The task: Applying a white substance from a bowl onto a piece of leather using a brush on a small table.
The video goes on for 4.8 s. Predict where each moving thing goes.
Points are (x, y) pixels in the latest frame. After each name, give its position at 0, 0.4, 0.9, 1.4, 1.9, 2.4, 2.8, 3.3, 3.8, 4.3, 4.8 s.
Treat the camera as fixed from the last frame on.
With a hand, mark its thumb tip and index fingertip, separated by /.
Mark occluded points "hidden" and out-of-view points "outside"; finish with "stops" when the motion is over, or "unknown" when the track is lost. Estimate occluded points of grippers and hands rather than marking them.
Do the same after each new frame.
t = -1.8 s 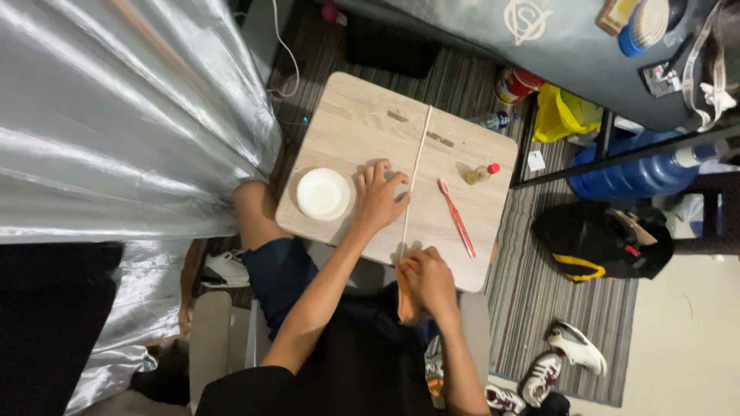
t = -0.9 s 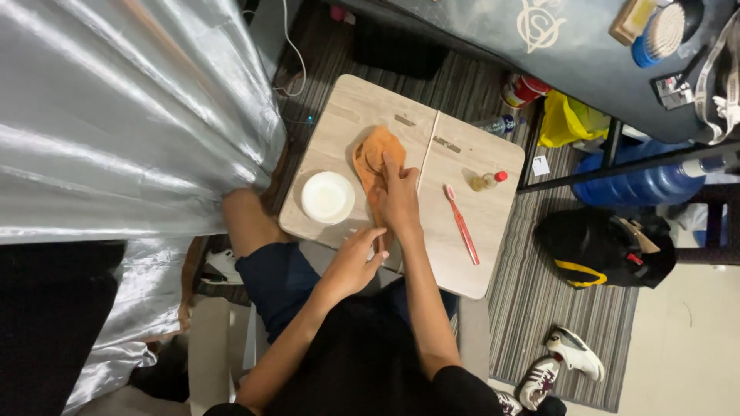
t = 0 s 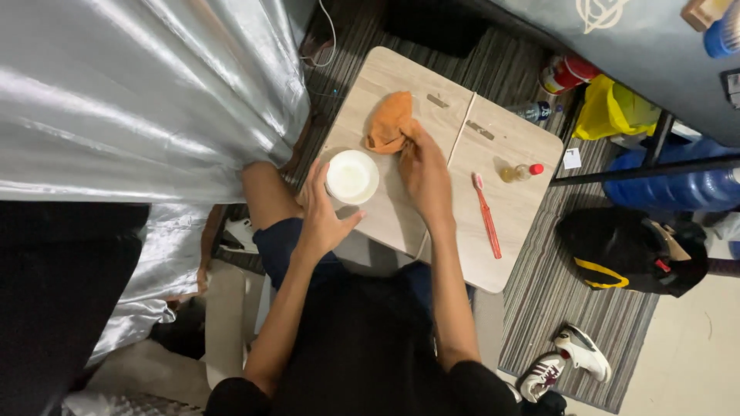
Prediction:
orange cloth: (393, 126) (400, 138) (400, 138) (400, 138) (400, 138) (400, 138) (400, 138) (400, 138) (401, 130) (390, 106) (390, 106)
white bowl: (351, 178) (350, 176) (353, 183) (356, 199) (350, 202) (355, 204) (352, 186) (354, 178) stops
red toothbrush: (487, 216) (484, 213) (436, 217) (397, 220) (392, 233) (396, 234) (444, 226) (468, 226) (477, 228) (478, 223) (474, 212)
left hand: (362, 214)/(327, 162) (355, 206)/(332, 153) (361, 209)/(339, 165) (363, 230)/(332, 169) (358, 230)/(341, 173) (361, 231)/(350, 175) (360, 214)/(346, 163) (359, 209)/(335, 165) (422, 191)/(430, 177) (430, 177)/(441, 160) (435, 200)/(444, 180)
right hand: (408, 159)/(409, 126) (486, 239)/(497, 236) (445, 240)/(452, 240) (413, 237)/(416, 234) (415, 253)/(413, 245) (417, 257)/(417, 250) (464, 259)/(463, 240) (473, 256)/(465, 247) (477, 259)/(473, 249) (477, 257)/(476, 245) (486, 228)/(480, 230)

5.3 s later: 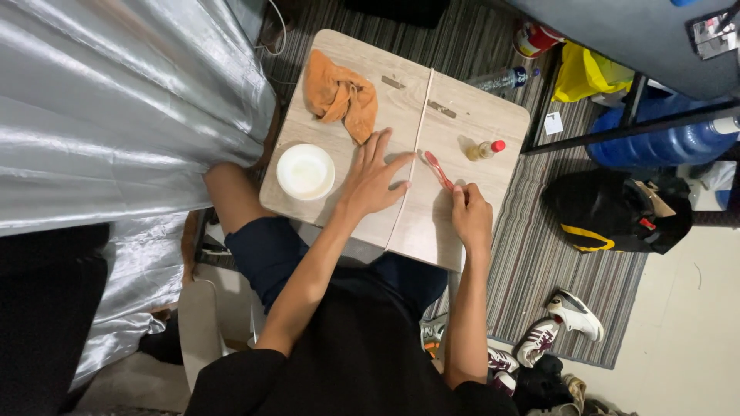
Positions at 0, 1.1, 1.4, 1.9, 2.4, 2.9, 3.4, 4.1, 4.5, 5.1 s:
red toothbrush: (444, 178) (447, 178) (447, 178) (442, 181) (434, 185) (430, 195) (435, 188) (418, 198) (414, 209) (404, 234)
left hand: (407, 184)/(414, 157) (405, 203)/(406, 161) (402, 221)/(399, 173) (394, 189)/(407, 169) (394, 164)/(415, 155) (393, 165)/(414, 155) (395, 165)/(411, 157) (402, 163)/(415, 155) (401, 162)/(416, 152) (410, 164)/(416, 154)
right hand: (458, 188)/(456, 196) (459, 186)/(457, 196) (459, 187)/(457, 197) (455, 189)/(454, 198) (446, 192)/(449, 200) (443, 203)/(446, 213) (447, 195)/(453, 205) (422, 238)/(421, 203) (415, 246)/(415, 217) (407, 260)/(406, 242)

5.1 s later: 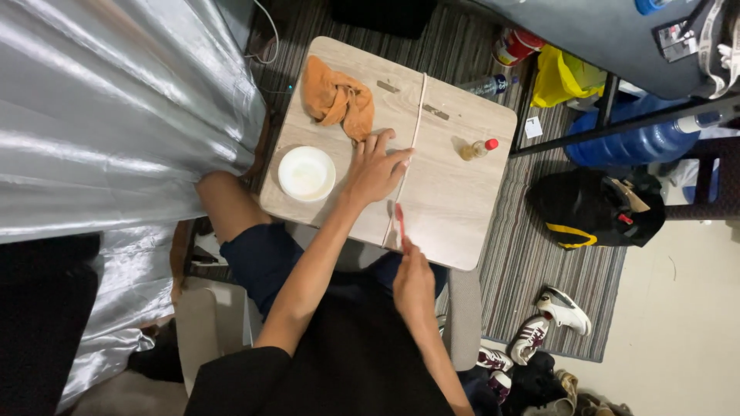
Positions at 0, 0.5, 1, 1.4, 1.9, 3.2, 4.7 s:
red toothbrush: (402, 233) (425, 217) (416, 198) (405, 223) (422, 207) (415, 206) (417, 211)
left hand: (406, 165)/(411, 156) (402, 215)/(416, 154) (394, 168)/(417, 157) stops
right hand: (407, 258)/(405, 241) (428, 239)/(424, 220) (419, 217)/(417, 206) (417, 251)/(408, 234) (436, 221)/(436, 222) (427, 222)/(427, 221) (428, 226)/(425, 225)

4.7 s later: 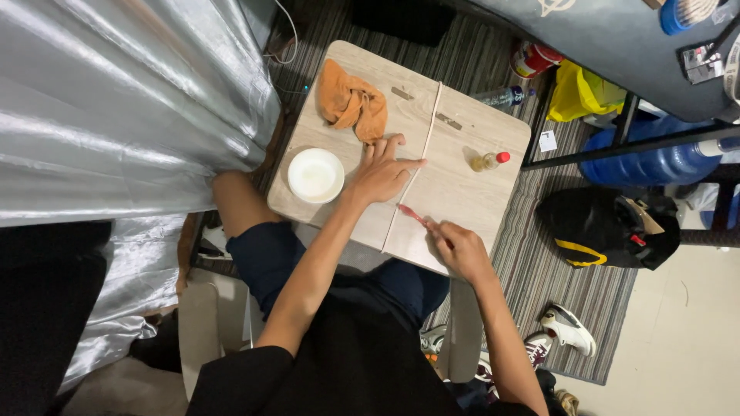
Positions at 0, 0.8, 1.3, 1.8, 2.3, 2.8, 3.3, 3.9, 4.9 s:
red toothbrush: (423, 221) (426, 206) (425, 209) (416, 224) (418, 214) (426, 205) (433, 190) (434, 192) (427, 209)
right hand: (433, 236)/(431, 235) (436, 222)/(433, 221) (434, 221)/(432, 222) (426, 236)/(425, 238) (428, 229)/(429, 232) (432, 218)/(430, 218) (449, 206)/(439, 198) (448, 207)/(447, 206) (440, 219)/(437, 217)

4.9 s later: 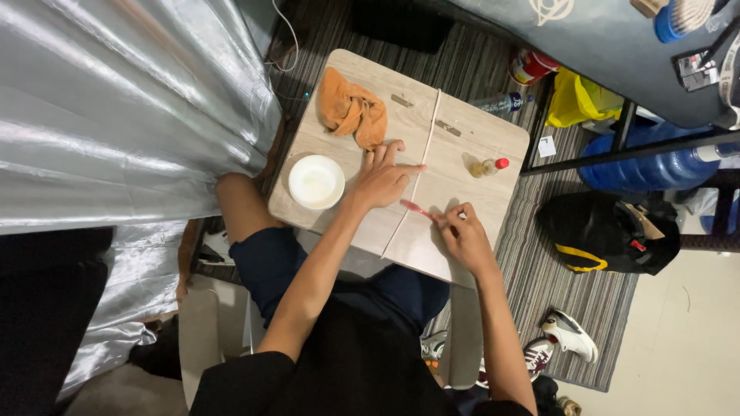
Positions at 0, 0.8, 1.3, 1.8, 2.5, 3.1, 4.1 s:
red toothbrush: (428, 215) (424, 225) (420, 235) (426, 221) stops
right hand: (440, 225)/(438, 223) (435, 237)/(434, 236) (427, 245)/(428, 246) (434, 231)/(434, 232) (432, 236)/(431, 236) (435, 224)/(432, 224) (438, 230)/(430, 218)

